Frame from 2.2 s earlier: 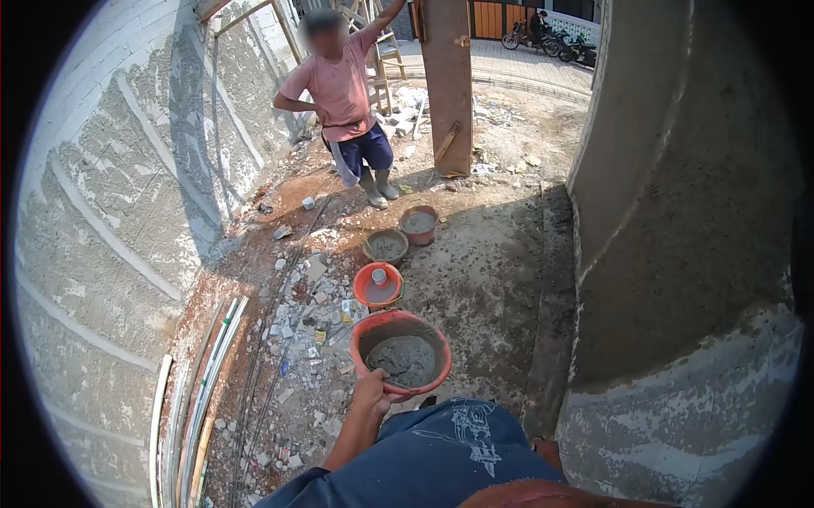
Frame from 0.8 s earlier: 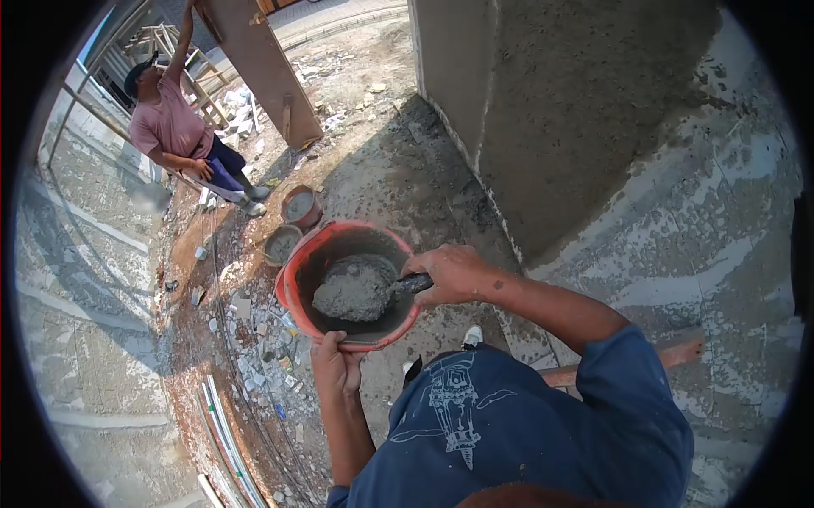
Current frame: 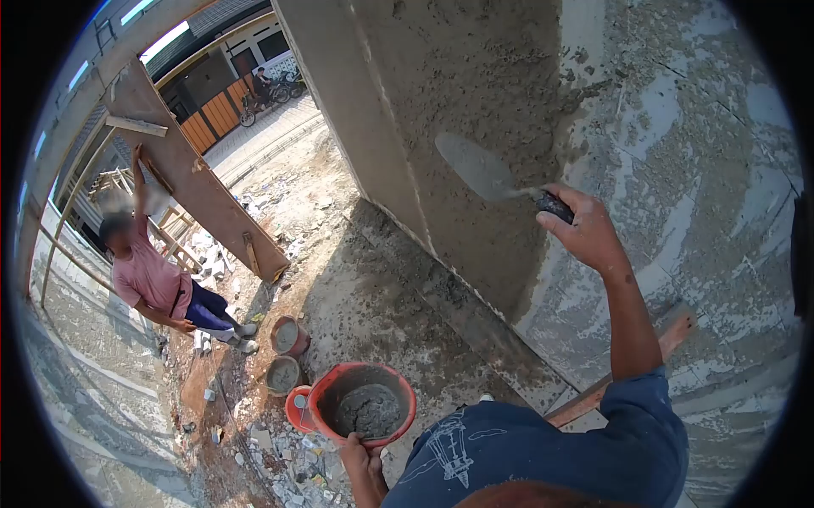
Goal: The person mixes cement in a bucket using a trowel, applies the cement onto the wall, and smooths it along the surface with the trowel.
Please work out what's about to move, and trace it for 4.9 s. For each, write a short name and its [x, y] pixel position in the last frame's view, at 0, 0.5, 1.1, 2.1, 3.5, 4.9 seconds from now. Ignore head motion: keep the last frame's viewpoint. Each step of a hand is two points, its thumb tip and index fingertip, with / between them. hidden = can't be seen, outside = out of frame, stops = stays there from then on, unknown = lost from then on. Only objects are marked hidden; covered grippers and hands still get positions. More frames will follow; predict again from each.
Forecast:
red cement bucket: [362, 404] [356, 399] [307, 399] [243, 235] [299, 187] [318, 159]
black-handled trowel: [502, 182] [341, 400] [298, 404] [254, 237] [219, 119] [299, 138]
left hand: [359, 434]/[359, 429] [355, 434]/[351, 424] [310, 432]/[304, 424] [237, 250]/[236, 241] [284, 185]/[287, 188] [306, 157]/[312, 158]
right hand: [544, 219]/[547, 191] [378, 398]/[369, 391] [328, 413]/[325, 407] [265, 228]/[262, 225] [240, 110]/[229, 111] [287, 147]/[297, 145]

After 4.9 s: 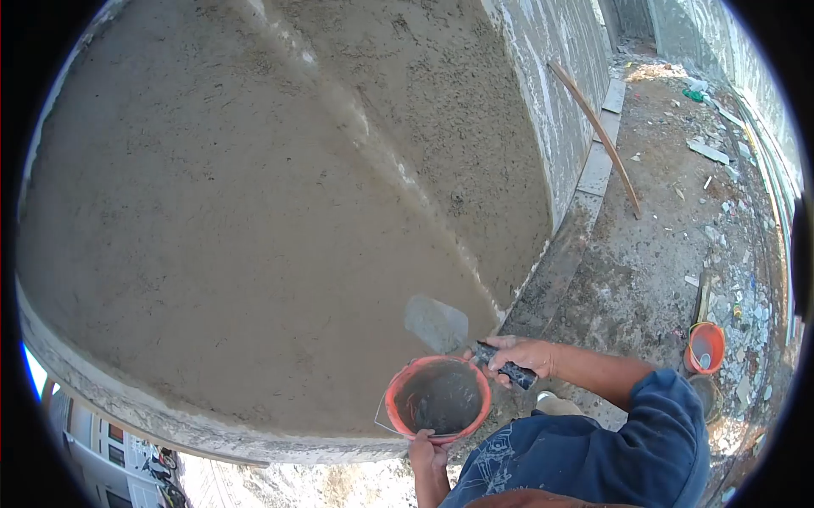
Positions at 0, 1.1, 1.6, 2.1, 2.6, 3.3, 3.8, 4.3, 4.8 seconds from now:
red cement bucket: [438, 399] [419, 404] [436, 402] [418, 450] [409, 448] [407, 380] [417, 405] [396, 446] [389, 425]
black-handled trowel: [460, 339] [402, 356] [451, 410] [655, 92] [427, 119] [439, 380] [432, 398] hidden outside
left hand: [429, 430]/[426, 422] [423, 437]/[408, 429] [433, 435]/[426, 429] [409, 478]/[411, 477] [412, 472]/[411, 466] [416, 412]/[397, 399] [415, 439]/[405, 424] [403, 447]/[397, 438] [402, 432]/[393, 426]
right hand: [490, 365]/[468, 356] [438, 358]/[419, 348] [474, 411]/[466, 414] [608, 145]/[624, 99] [446, 163]/[444, 137] [460, 380]/[448, 367] [462, 410]/[448, 407] outside [356, 1]/outside

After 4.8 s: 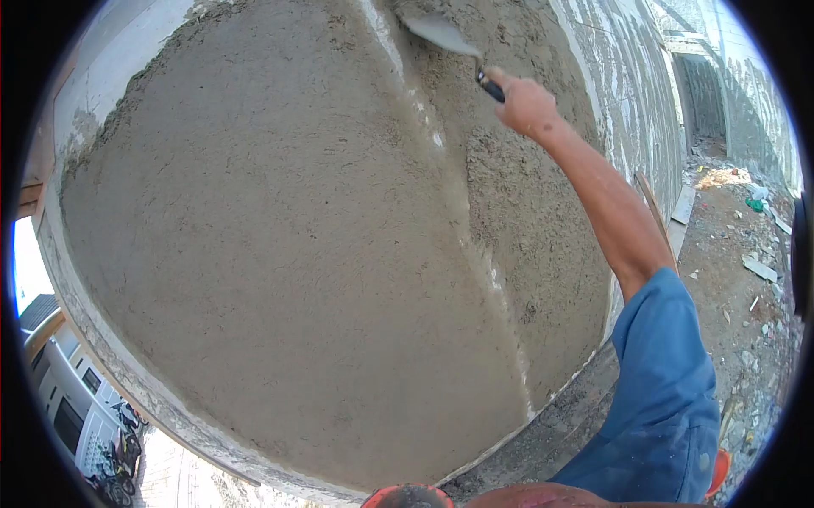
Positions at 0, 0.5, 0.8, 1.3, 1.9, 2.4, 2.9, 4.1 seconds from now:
red cement bucket: [407, 498] [455, 487] outside outside outside [457, 478] [473, 489] [429, 497]
black-handled trowel: [460, 48] [468, 487] outside [653, 361] [690, 98] [470, 452] [489, 501] [679, 22]
left hand: [419, 507]/[408, 499] outside/[423, 502] outside outside outside outside/[444, 499] outside/[453, 500] [440, 499]/[418, 492]
right hand: [504, 101]/[490, 75] [505, 495]/[489, 484] outside [642, 443]/[632, 377] [641, 102]/[678, 100] [511, 452]/[492, 442] [508, 502]/[502, 502] unknown

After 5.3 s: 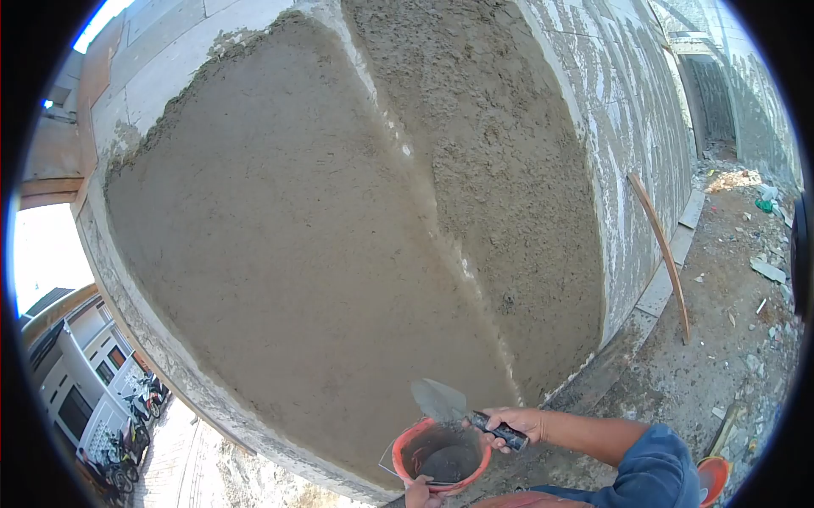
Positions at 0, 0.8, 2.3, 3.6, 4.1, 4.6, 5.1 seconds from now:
red cement bucket: [441, 455] hidden [405, 438] [377, 439] [414, 411] [412, 435] [413, 440]
black-handled trowel: [460, 410] outside [430, 457] [388, 29] [419, 384] [427, 433] [423, 415]
left hand: [431, 476]/[432, 473] [396, 456]/[387, 452] [407, 468]/[389, 450] [391, 453]/[377, 447] [411, 441]/[398, 427] [409, 461]/[396, 451] [409, 469]/[393, 452]
right hand: [488, 427]/[466, 425] outside [451, 462]/[444, 448] [406, 64]/[401, 45] [451, 386]/[442, 384] [451, 429]/[444, 424] [450, 421]/[441, 417]

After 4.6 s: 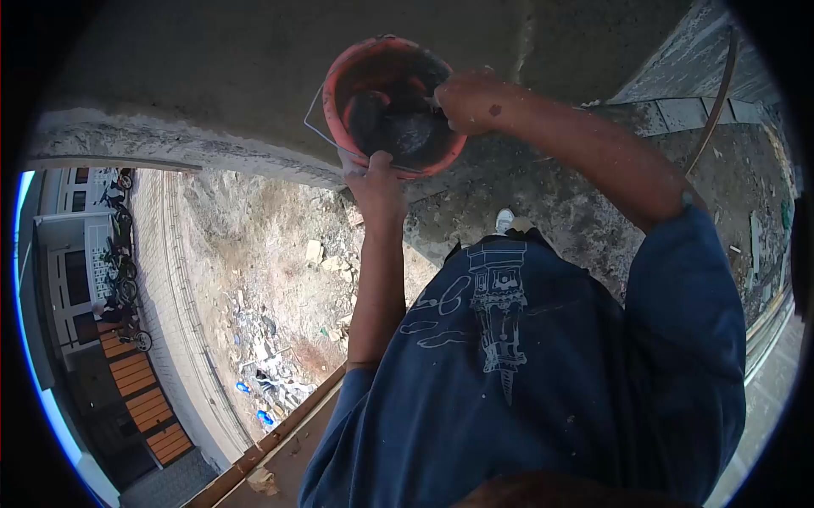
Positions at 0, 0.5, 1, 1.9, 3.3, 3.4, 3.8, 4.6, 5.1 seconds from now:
red cement bucket: [394, 108] [396, 116] [434, 119] [391, 135] [467, 50] [466, 56] [447, 59] [512, 57] [468, 71]
black-handled trowel: [417, 108] [416, 79] [433, 151] hidden [483, 52] [473, 19] [464, 54] [518, 88] [575, 13]
left hand: [385, 151]/[367, 132] [384, 165]/[362, 133] [409, 160]/[398, 128] [402, 132]/[385, 120] [463, 100]/[426, 68] [465, 105]/[425, 73] [442, 110]/[410, 79] [487, 94]/[468, 62] [450, 107]/[432, 89]
right hand: [455, 108]/[445, 98] [457, 96]/[443, 86] [449, 163]/[445, 158] unknown

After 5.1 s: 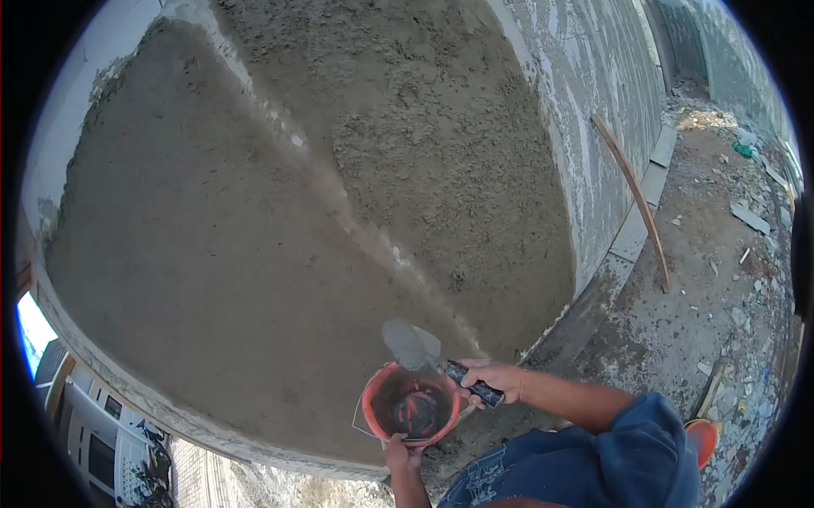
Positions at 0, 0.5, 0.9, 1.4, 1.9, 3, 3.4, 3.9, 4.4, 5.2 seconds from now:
red cement bucket: [411, 403] [401, 466] [397, 444] [403, 377] [409, 371] [398, 437] [398, 441] [431, 397] [479, 382] [544, 358]
black-handled trowel: [430, 357] [706, 94] [389, 225] [425, 387] [432, 365] [596, 85] [567, 85] [667, 324] [661, 458] [642, 380]
left hand: [404, 434]/[393, 422] [397, 473]/[386, 464] [396, 459]/[381, 452] [407, 409]/[388, 397] [406, 403]/[391, 388] [393, 455]/[391, 448] [403, 453]/[399, 447] [429, 414]/[423, 408] [464, 406]/[458, 399] [522, 366]/[517, 364]
right hand: [463, 381]/[444, 373] [641, 88]/[680, 84] [433, 260]/[413, 233] [455, 378]/[441, 377] [443, 364]/[445, 360] [565, 112]/[584, 91] [544, 122]/[556, 105] [598, 409]/[598, 404] [639, 472]/[640, 472] [631, 404]/[629, 404]

